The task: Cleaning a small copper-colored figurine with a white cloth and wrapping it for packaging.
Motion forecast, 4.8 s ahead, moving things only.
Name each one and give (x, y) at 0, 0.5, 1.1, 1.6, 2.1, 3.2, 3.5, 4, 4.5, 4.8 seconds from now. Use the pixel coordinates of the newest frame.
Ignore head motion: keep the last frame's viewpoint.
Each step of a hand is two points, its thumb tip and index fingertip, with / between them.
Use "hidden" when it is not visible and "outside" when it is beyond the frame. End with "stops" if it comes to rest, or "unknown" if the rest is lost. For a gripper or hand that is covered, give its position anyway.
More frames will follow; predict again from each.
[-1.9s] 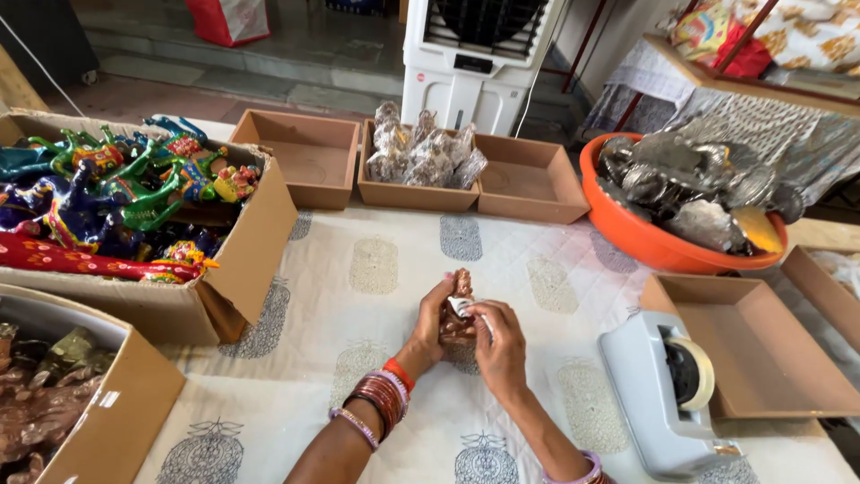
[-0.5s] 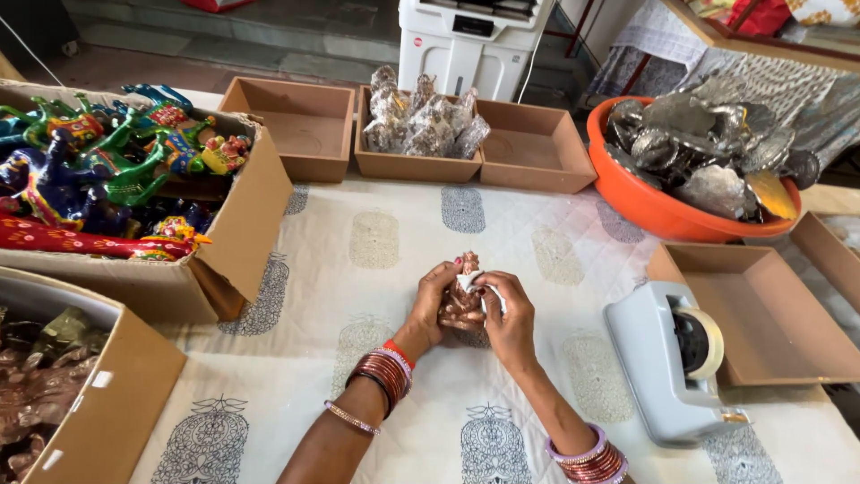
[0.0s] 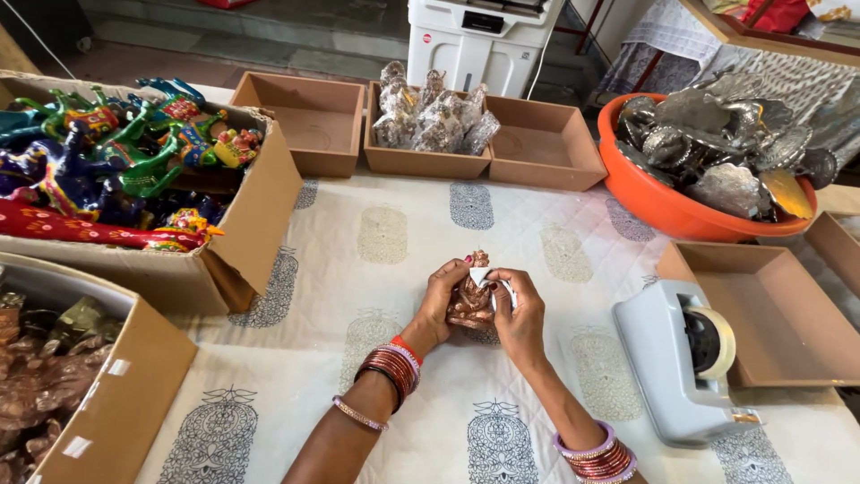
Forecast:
small copper figurine: (472, 296) (473, 294) (473, 274) (470, 281) (467, 284) (451, 269) (451, 268) (456, 275) (470, 289) (472, 282)
small white cloth: (481, 277) (477, 279) (465, 293) (478, 288) (479, 285) (465, 289) (467, 288) (475, 289) (489, 289) (467, 286)
left hand: (467, 262)/(469, 271) (467, 259)/(469, 271) (467, 254)/(470, 265) (458, 249)/(467, 261) (454, 246)/(465, 259) (435, 242)/(450, 245) (439, 243)/(451, 248) (444, 243)/(453, 251) (459, 253)/(467, 263) (468, 256)/(467, 269)
right hand: (495, 285)/(492, 275) (491, 291)/(483, 280) (472, 300)/(467, 290) (493, 294)/(486, 283) (492, 290)/(484, 281) (489, 300)/(474, 287) (487, 297)/(475, 287) (493, 295)/(483, 285) (498, 292)/(493, 281) (476, 299)/(466, 293)

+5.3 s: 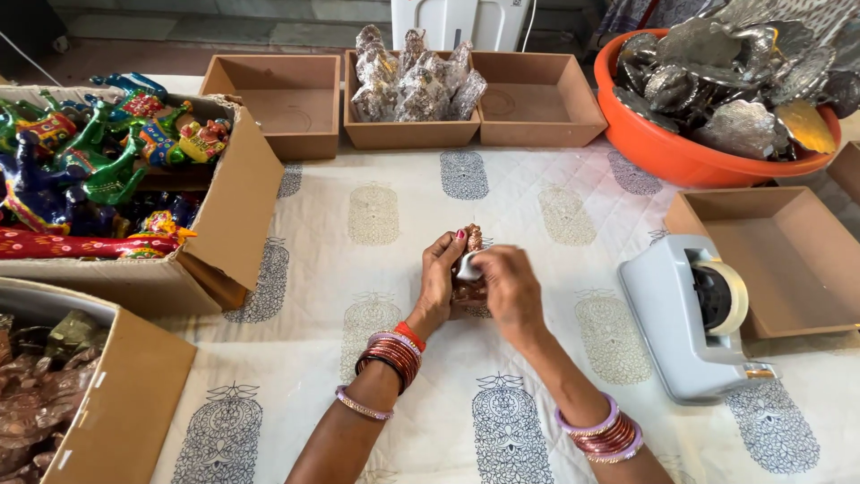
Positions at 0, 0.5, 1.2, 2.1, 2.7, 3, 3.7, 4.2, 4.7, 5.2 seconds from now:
small white cloth: (469, 266) (471, 262) (485, 254) (461, 260) (476, 252) (473, 254) (465, 270) (482, 283) (462, 300) (468, 291)
left hand: (461, 238)/(467, 250) (460, 235)/(465, 246) (461, 237)/(472, 247) (441, 227)/(468, 248) (446, 232)/(469, 265) (440, 228)/(476, 262) (435, 227)/(471, 259) (434, 228)/(469, 260) (437, 228)/(470, 257) (456, 238)/(466, 251)
right hand: (479, 266)/(478, 258) (495, 264)/(485, 255) (494, 258)/(491, 255) (479, 274)/(462, 264) (492, 249)/(480, 244) (479, 269)/(464, 262) (483, 292)/(463, 282) (501, 293)/(491, 278) (480, 308)/(464, 302) (473, 314)/(466, 300)

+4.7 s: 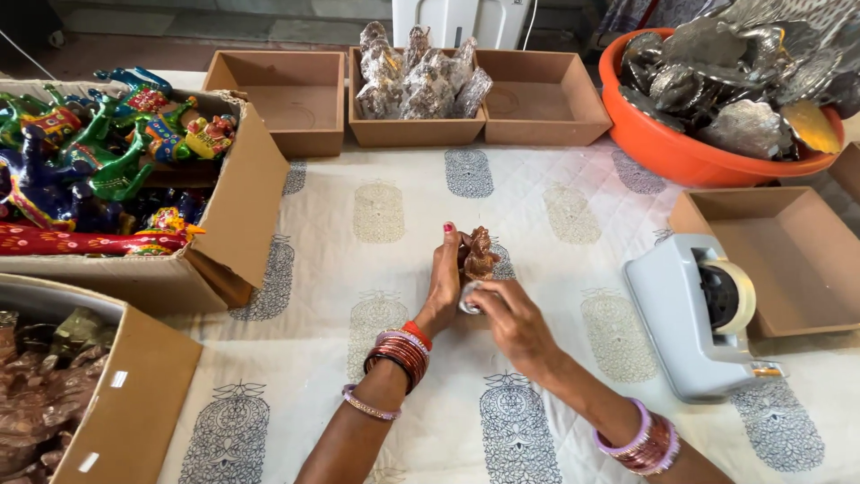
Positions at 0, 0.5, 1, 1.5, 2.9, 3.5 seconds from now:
small white cloth: (469, 297) (475, 288) (478, 290) (486, 286) (506, 273) (493, 267)
left hand: (445, 224)/(477, 254) (463, 234)/(472, 248) (465, 232)/(471, 250) (465, 231)/(472, 249) (470, 235)/(482, 252) (473, 240)/(476, 253)
right hand: (486, 306)/(471, 299) (480, 311)/(473, 297) (485, 301)/(482, 290) (498, 301)/(489, 292) (510, 275)/(507, 265) (495, 289)/(488, 280)

